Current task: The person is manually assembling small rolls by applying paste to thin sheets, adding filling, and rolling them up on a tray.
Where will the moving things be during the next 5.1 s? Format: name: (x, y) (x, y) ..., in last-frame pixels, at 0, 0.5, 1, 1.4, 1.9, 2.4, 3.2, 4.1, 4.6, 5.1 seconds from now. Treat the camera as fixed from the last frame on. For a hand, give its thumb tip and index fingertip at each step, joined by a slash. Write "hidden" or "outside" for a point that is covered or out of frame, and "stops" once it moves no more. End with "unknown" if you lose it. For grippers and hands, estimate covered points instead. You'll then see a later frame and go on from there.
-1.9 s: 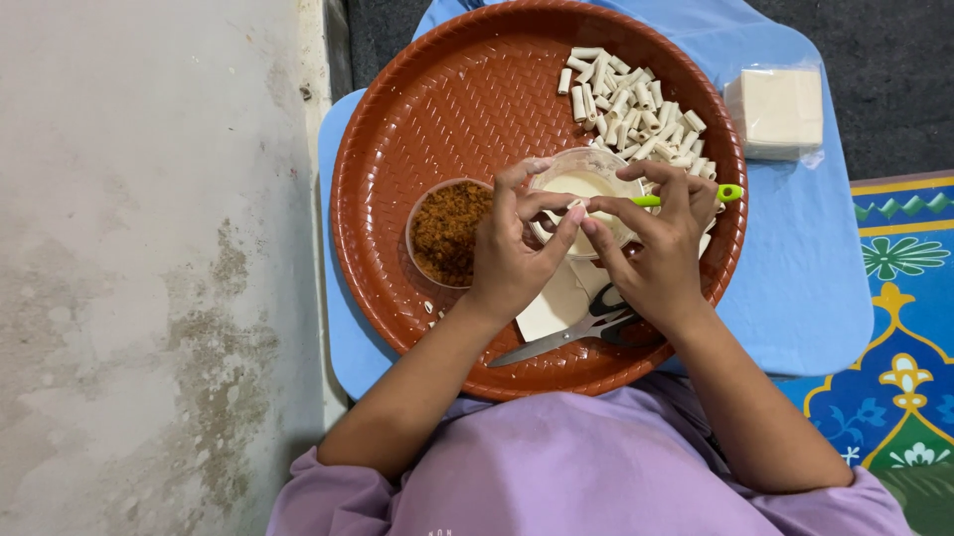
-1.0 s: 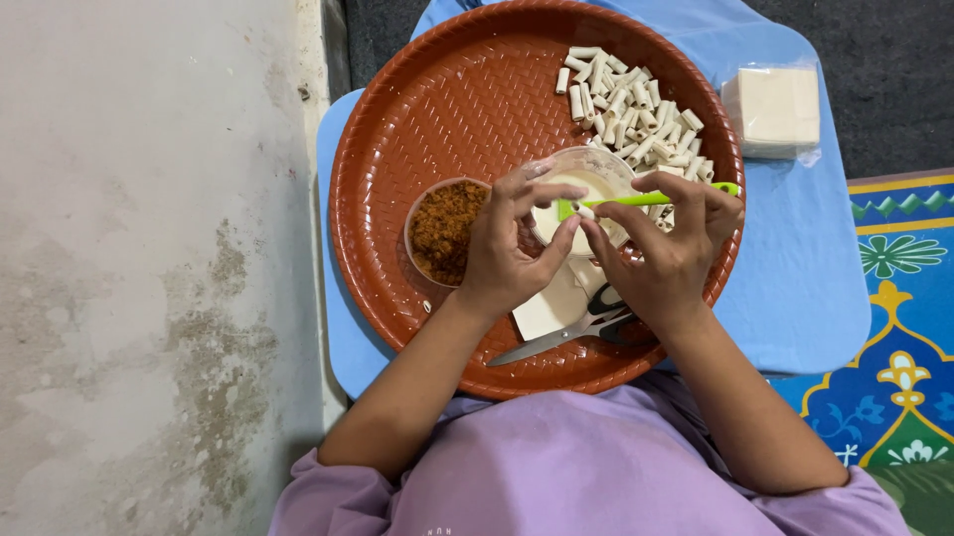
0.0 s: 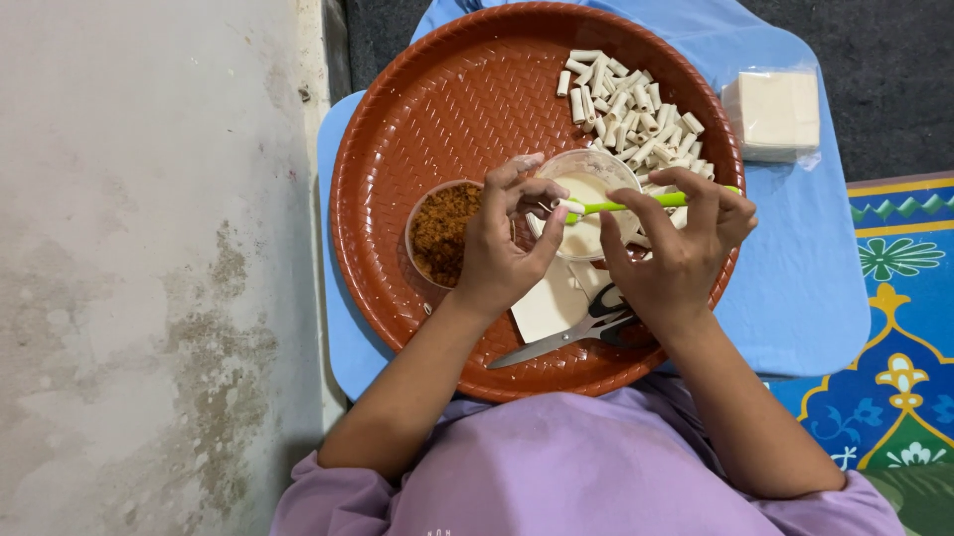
small white filled roll: (571, 207) (579, 216) (682, 112) hidden hidden hidden hidden hidden hidden hidden
thin white wrapper strip: (592, 277) (592, 277) (592, 277) (592, 277) (592, 277) (594, 277) (590, 264) (490, 164) (410, 181) (399, 192)
left hand: (562, 206)/(535, 159) (572, 220)/(551, 169) (544, 208)/(522, 157) (529, 196)/(509, 152) (512, 185)/(486, 150) (525, 187)/(502, 156) (564, 224)/(556, 238) (512, 191)/(511, 203) (438, 212)/(437, 211) (435, 226)/(441, 227)
right hand: (608, 201)/(615, 198) (599, 214)/(593, 212) (688, 119)/(703, 106) (733, 98)/(739, 86) (711, 231)/(724, 215) (595, 290)/(608, 282) (636, 268)/(642, 254) (700, 228)/(803, 184) (576, 228)/(592, 182) (480, 250)/(494, 228)

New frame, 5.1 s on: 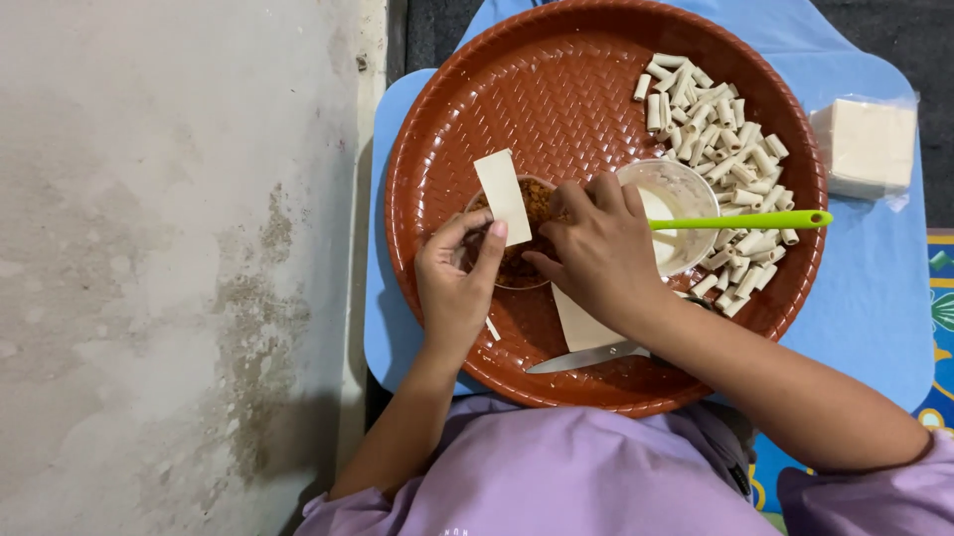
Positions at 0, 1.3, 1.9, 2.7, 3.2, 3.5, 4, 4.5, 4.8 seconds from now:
thin white wrapper strip: (502, 197) (516, 206) (524, 212) (526, 211) (522, 211) (526, 213) (531, 220) (512, 208) (520, 210)
left hand: (504, 226)/(507, 227) (515, 232)/(516, 221) (528, 243)/(523, 228) (525, 237)/(523, 224) (531, 240)/(519, 222) (534, 244)/(525, 224) (539, 248)/(530, 224) (518, 236)/(507, 215) (522, 240)/(512, 217)
right hand: (534, 252)/(552, 231) (540, 234)/(542, 225) (542, 233)/(553, 229) (550, 234)/(558, 227) (556, 228)/(550, 230) (565, 219)/(539, 225) (557, 213)/(556, 213) (557, 232)/(553, 240) (555, 231)/(556, 247)

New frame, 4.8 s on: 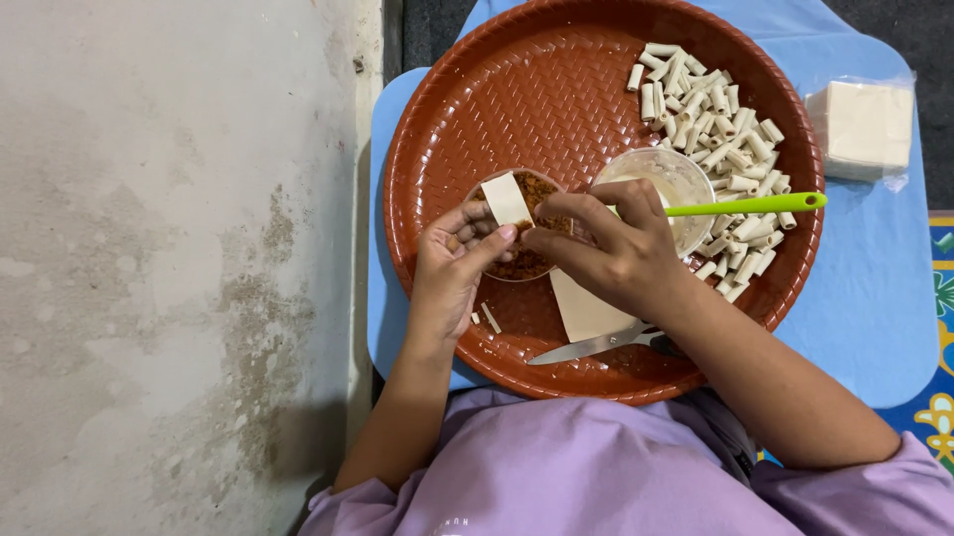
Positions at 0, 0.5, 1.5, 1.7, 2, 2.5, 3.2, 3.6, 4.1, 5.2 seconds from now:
left hand: (510, 231)/(502, 209) (499, 226)/(490, 207) (498, 229)/(489, 209) (502, 231)/(495, 211) (509, 234)/(503, 213) (508, 234)/(504, 219) (524, 241)/(516, 226) (516, 232)/(511, 221) stops
right hand: (541, 220)/(542, 236) (554, 213)/(550, 217) (564, 223)/(550, 222) (537, 223)/(532, 225) (540, 216)/(530, 235) (549, 213)/(538, 233) (537, 228)/(543, 230) (541, 218)/(544, 227) (549, 213)/(545, 225) (567, 213)/(550, 230)

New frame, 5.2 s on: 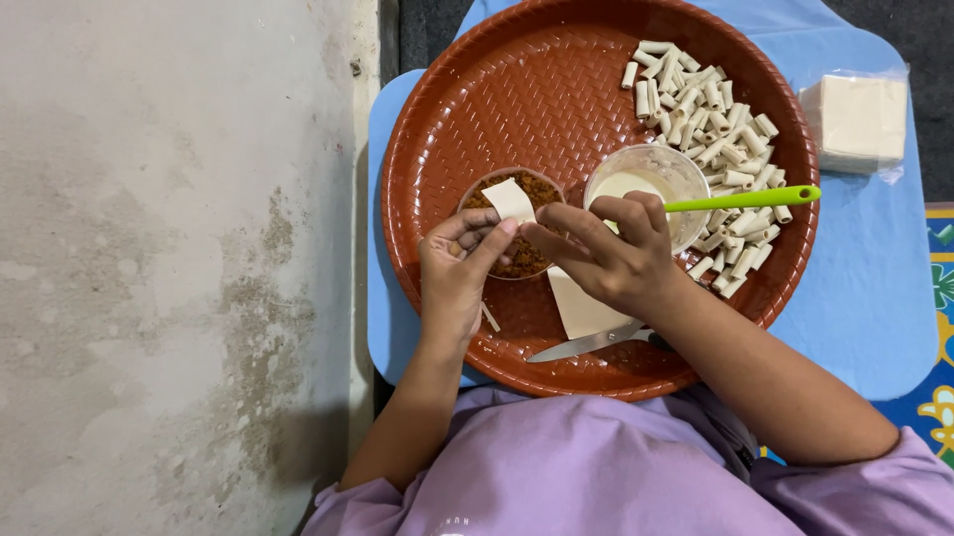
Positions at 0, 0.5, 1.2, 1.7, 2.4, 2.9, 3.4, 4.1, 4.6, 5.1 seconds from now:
thin white wrapper strip: (510, 203) (505, 201) (474, 193) (508, 205) (507, 206) (507, 202) (499, 203) (508, 211) (503, 214) (511, 213)
left hand: (510, 226)/(504, 222) (526, 230)/(513, 232) (487, 221)/(472, 214) (505, 227)/(498, 229) (514, 229)/(505, 234) (517, 229)/(507, 230) (499, 221)/(496, 219) (517, 236)/(508, 235) (516, 233)/(509, 246) (506, 229)/(510, 240)
right hand: (562, 213)/(546, 230) (544, 206)/(548, 222) (563, 189)/(553, 200) (553, 211)/(537, 229) (536, 223)/(540, 230) (529, 223)/(531, 221) (562, 191)/(541, 201) (535, 222)/(538, 230) (529, 230)/(529, 229) (538, 225)/(542, 236)

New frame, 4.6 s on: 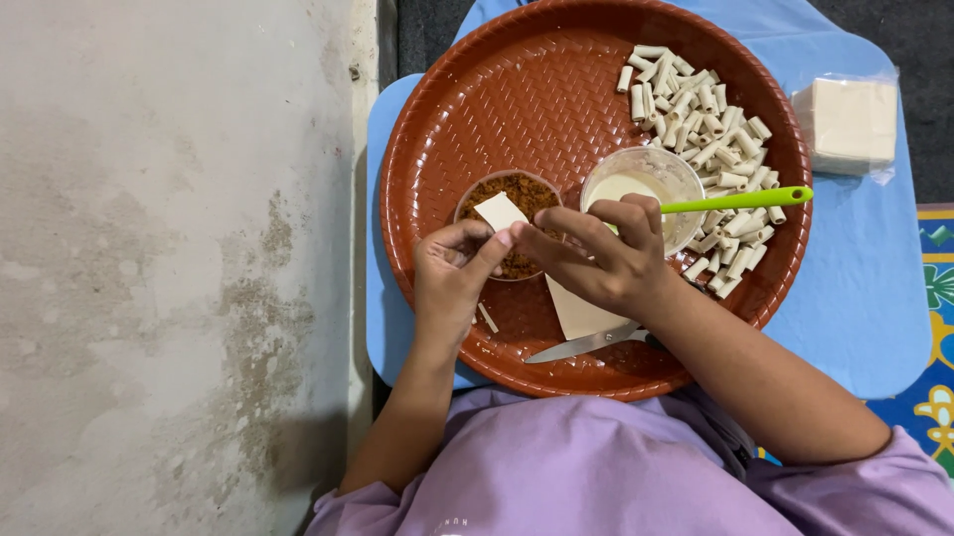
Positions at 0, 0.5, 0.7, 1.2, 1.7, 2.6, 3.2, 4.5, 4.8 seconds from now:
thin white wrapper strip: (501, 213) (509, 212) (509, 210) (499, 205) (458, 198) (512, 214) (519, 220) (562, 197) (574, 193)
lime green silicone brush: (708, 204) (708, 204) (708, 204) (708, 204) (708, 204) (708, 204) (708, 204) (704, 201) (684, 208)
left hand: (514, 232)/(507, 245) (503, 228)/(508, 239) (506, 231)/(512, 246) (501, 223)/(506, 236) (459, 211)/(463, 230) (509, 231)/(512, 248) (520, 245)/(514, 251) (558, 214)/(552, 199) (584, 205)/(572, 195)
right hand: (526, 229)/(526, 228) (536, 224)/(540, 235) (531, 224)/(534, 226) (528, 227)/(521, 214) (520, 265)/(549, 268) (546, 219)/(530, 233) (534, 222)/(532, 230) (726, 216)/(784, 166) (715, 210)/(747, 179)

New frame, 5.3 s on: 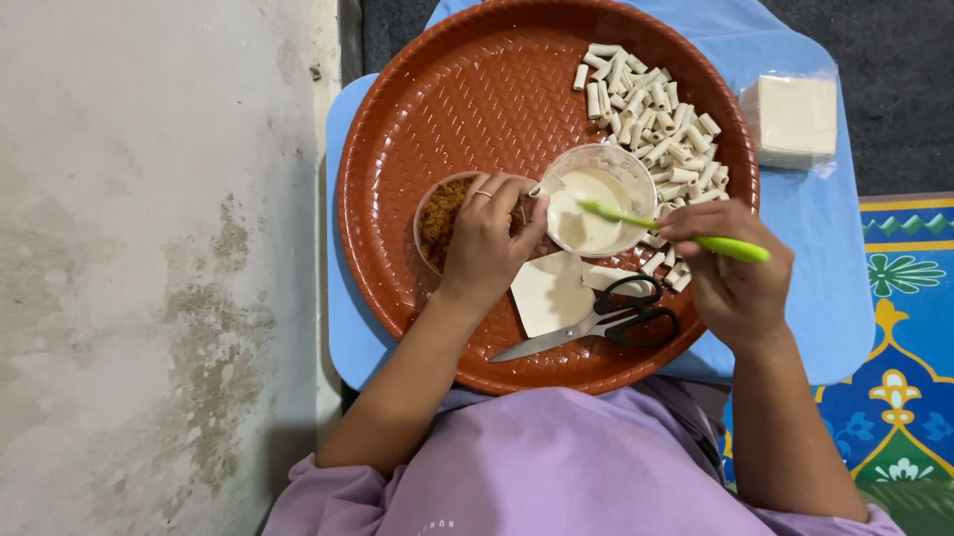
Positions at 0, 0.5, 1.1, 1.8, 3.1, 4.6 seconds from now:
thin white wrapper strip: (541, 189) (543, 188) (553, 202) (552, 203) (568, 203) (582, 207)
lime green silicone brush: (668, 229) (693, 229) (707, 229) (699, 237) (687, 190) (674, 196)
left hand: (544, 202)/(535, 190) (545, 203)/(538, 188) (564, 212)/(557, 203) (563, 214)/(557, 200) (573, 212)/(561, 204) (583, 202)/(578, 212)
right hand: (673, 238)/(672, 236) (720, 223)/(711, 222) (761, 251)/(761, 239) (730, 244)/(724, 242) (599, 208)/(629, 197) (595, 201)/(596, 209)

